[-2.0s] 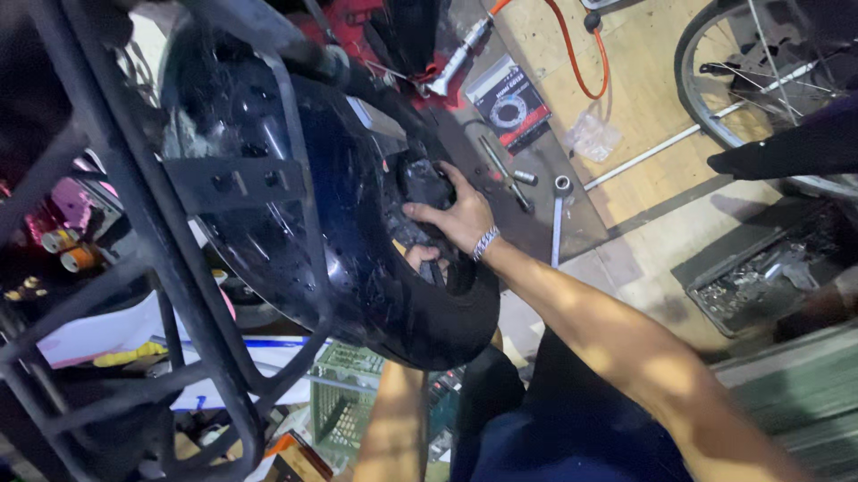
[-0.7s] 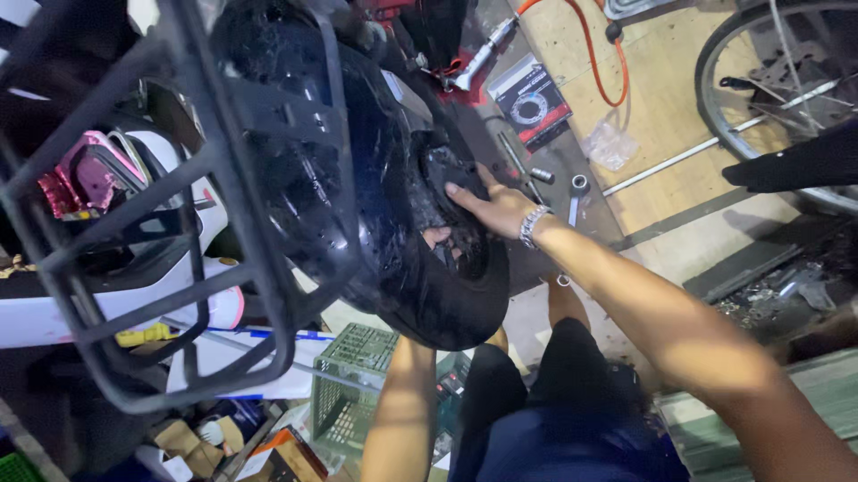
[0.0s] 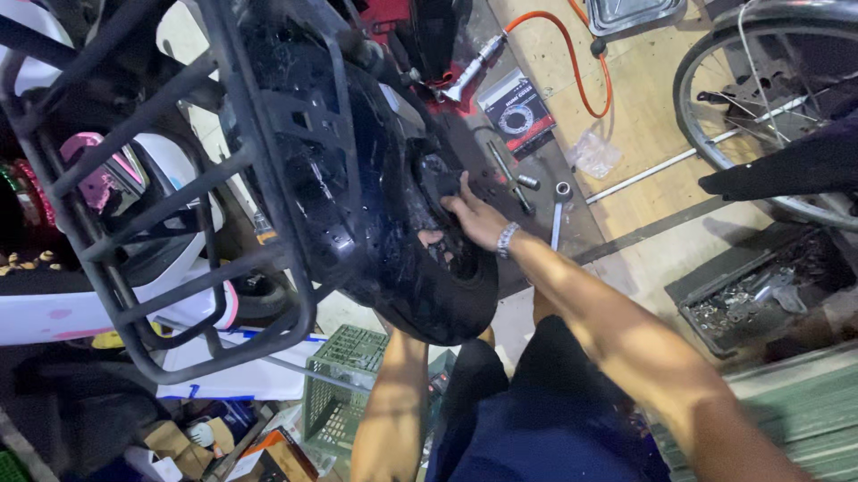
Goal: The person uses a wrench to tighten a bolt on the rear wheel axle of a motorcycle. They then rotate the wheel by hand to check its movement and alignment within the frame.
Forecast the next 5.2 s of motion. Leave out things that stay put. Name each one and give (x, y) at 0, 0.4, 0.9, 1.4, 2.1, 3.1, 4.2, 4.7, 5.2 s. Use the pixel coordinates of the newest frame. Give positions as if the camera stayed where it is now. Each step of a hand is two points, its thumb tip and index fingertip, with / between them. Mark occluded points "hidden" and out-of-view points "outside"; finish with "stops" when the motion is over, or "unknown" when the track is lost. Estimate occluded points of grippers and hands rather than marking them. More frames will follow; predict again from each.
black scooter wheel with tire: (436, 241) (434, 240) (428, 246) (418, 258) (413, 255) (429, 222) (448, 245) (439, 254) (431, 268)
black drum brake plate: (440, 181) (435, 177) (437, 187) (442, 208) (440, 204) (430, 172) hidden hidden hidden
left hand: (436, 228)/(445, 232) (435, 227)/(444, 233) (434, 240)/(441, 247) (428, 248)/(434, 253) (425, 249)/(430, 252) (427, 217)/(436, 218) (393, 309)/(361, 293) (360, 283)/(369, 263) (412, 295)/(427, 291)
right hand: (453, 207)/(441, 207) (443, 199)/(457, 179) (420, 214)/(459, 163) (433, 218)/(461, 190) (434, 232)/(448, 185) (436, 224)/(449, 142) (495, 258)/(506, 229) (478, 247)/(495, 220) (492, 256)/(495, 251)

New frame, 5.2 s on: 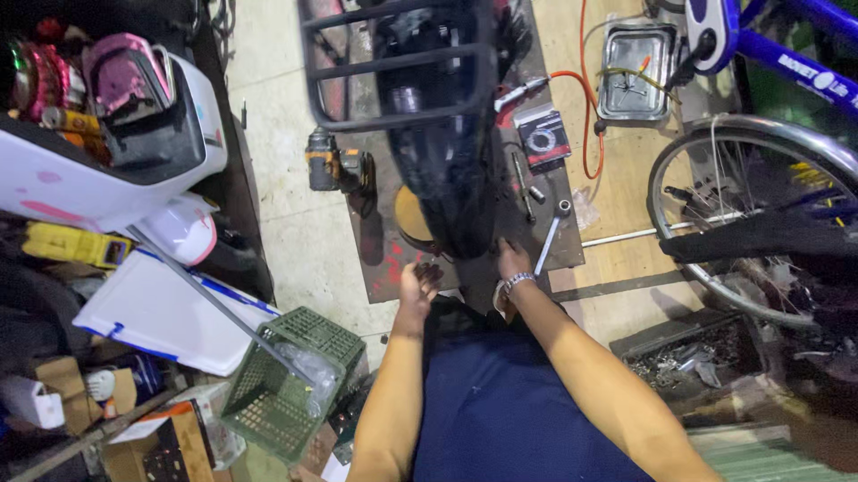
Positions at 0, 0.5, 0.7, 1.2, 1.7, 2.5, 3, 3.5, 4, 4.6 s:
black scooter wheel with tire: (463, 201) (463, 201) (463, 201) (439, 194) (475, 159) (499, 149) (497, 158) (475, 178) (471, 170) (481, 133)
black drum brake plate: hidden hidden hidden hidden (461, 153) (466, 152) (463, 155) (441, 162) (434, 146) (447, 143)
scooter fork with black fender and rack: (429, 87) (429, 87) (429, 87) (429, 87) (429, 87) (429, 87) (429, 87) (402, 72) (407, 67) (446, 44)
left hand: (414, 260)/(428, 261) (430, 225)/(438, 231) (414, 204)/(423, 214) (399, 224)/(407, 232) (412, 205)/(421, 211) (433, 194)/(441, 202) (431, 194)/(439, 201) (434, 189)/(442, 196) (426, 190)/(432, 197) (474, 209)/(429, 191)
right hand: (501, 233)/(500, 235) (500, 285)/(497, 288) (500, 293)/(499, 292) (511, 281)/(507, 284) (460, 162)/(491, 153) (468, 164)/(481, 142) (469, 155)/(477, 143) (451, 168)/(463, 160) (449, 165)/(457, 148) (457, 152)/(467, 142)

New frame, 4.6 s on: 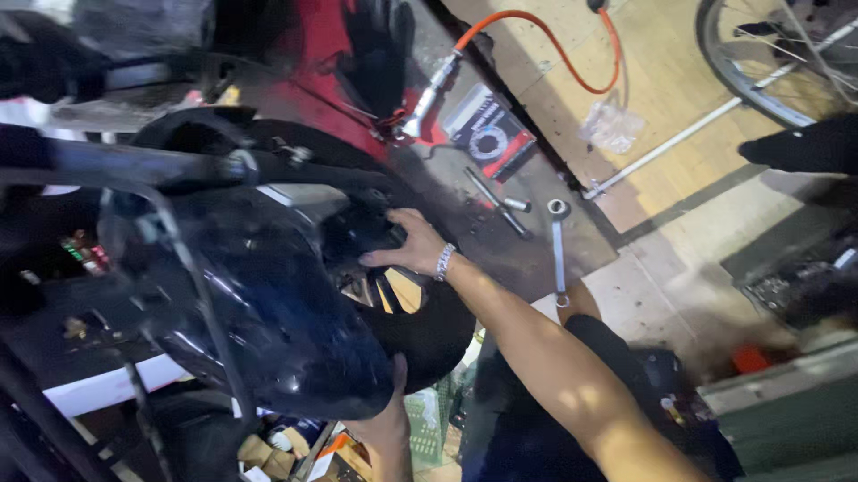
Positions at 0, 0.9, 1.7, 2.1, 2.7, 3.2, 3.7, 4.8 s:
black scooter wheel with tire: (369, 261) (363, 263) (369, 252) (369, 252) (369, 252) (361, 258) (356, 265) (341, 245)
black drum brake plate: (365, 230) (372, 237) (361, 212) stops
long steel axle bolt: (496, 202) (496, 202) (485, 186) (484, 237) (529, 273) (442, 222) (436, 227) (425, 187)
scooter fork with black fender and rack: (221, 281) (221, 312) (201, 275) stops
left hand: (400, 360)/(345, 355) (382, 376)/(350, 360) (497, 249)/(478, 250) (488, 227)/(497, 231) (472, 225)/(459, 230) (339, 265)/(339, 256) (356, 220)/(352, 212) (356, 211)/(363, 224)
right hand: (366, 266)/(385, 218) (364, 264)/(388, 212) (504, 217)/(515, 206) (513, 265)/(516, 258) (566, 298)/(569, 292) (493, 251)/(494, 240) (482, 248)/(484, 235) (478, 208)/(477, 197)

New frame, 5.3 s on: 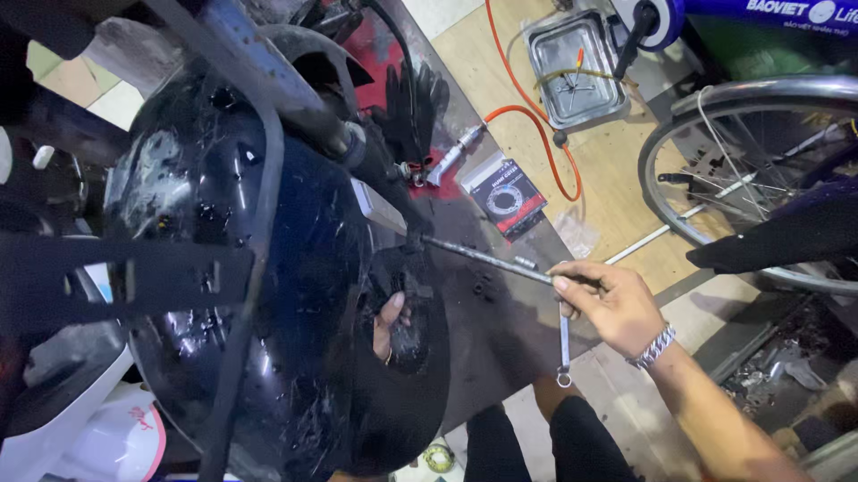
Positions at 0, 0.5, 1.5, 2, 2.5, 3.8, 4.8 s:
black scooter wheel with tire: (399, 321) (396, 342) (421, 335) (442, 328) (449, 343) (495, 374) (432, 325)
long steel axle bolt: (499, 264) (513, 266) (489, 226) (488, 226) (466, 247) hidden hidden
scooter fork with black fender and rack: (235, 274) (235, 274) (235, 274) (235, 274) (235, 274) (323, 283) (298, 285)
left hand: (406, 293)/(411, 306) (394, 292)/(400, 305) (404, 425)/(411, 437) (417, 384)/(422, 396) (411, 315)/(419, 325) (493, 320)/(487, 325) (410, 280)/(414, 272)
right hand: (560, 287)/(550, 276) (570, 279)/(561, 267) (533, 187)/(536, 213) (499, 192)/(507, 213) (464, 199)/(481, 227) (478, 421)/(522, 299) (483, 398)/(536, 314)

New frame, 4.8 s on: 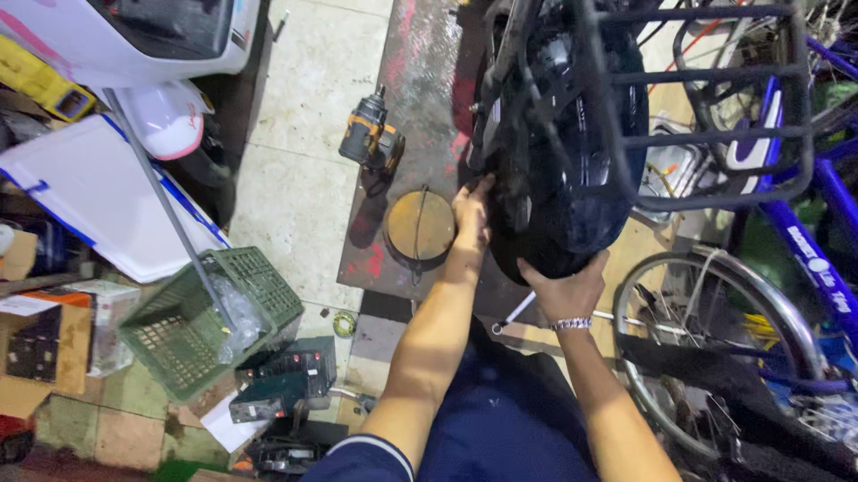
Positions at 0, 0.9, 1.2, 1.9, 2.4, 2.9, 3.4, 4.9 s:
black scooter wheel with tire: (530, 201) (532, 190) (519, 193) (534, 182) (528, 181) (531, 175) (533, 175) (483, 210)
scooter fork with black fender and rack: (583, 114) (611, 128) (580, 110) (541, 56) stops
small metal axle spacer: (483, 185) (495, 192) (479, 189) (488, 171) (480, 163) (485, 163) (490, 149) hidden
left hand: (489, 176)/(489, 175) (500, 187)/(496, 184) (482, 180)/(483, 181) (488, 175)/(487, 169) (487, 164)/(480, 166) (494, 158)/(485, 162) (503, 144)/(491, 151) (463, 150)/(445, 138)
right hand: (519, 257)/(586, 239) (559, 239)/(630, 216) (593, 212)/(574, 202) (599, 187)/(585, 182) (595, 179)/(581, 175) (595, 177)/(582, 172) (588, 182)/(573, 177) (577, 160)/(585, 167)

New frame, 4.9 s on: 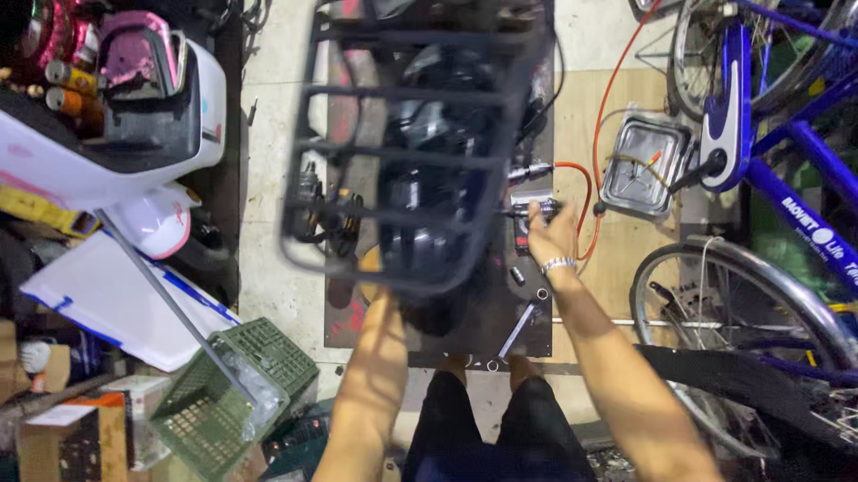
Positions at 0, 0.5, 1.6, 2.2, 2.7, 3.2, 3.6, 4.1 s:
black scooter wheel with tire: (436, 281) (500, 207) (515, 190) (508, 223) (467, 219) stops
left hand: (418, 218)/(403, 207) (365, 316)/(355, 301) (381, 273)/(381, 261) (383, 252)/(388, 241) (348, 333)/(351, 313) (494, 309)/(463, 300) (432, 329)/(415, 325) (470, 323)/(456, 313)
right hand: (534, 204)/(548, 207) (524, 198)/(529, 215) (518, 186)/(516, 216) (539, 181)/(534, 178) (648, 260)/(588, 237) (604, 380)/(552, 358) (567, 385)/(557, 372) (553, 359)/(545, 349)

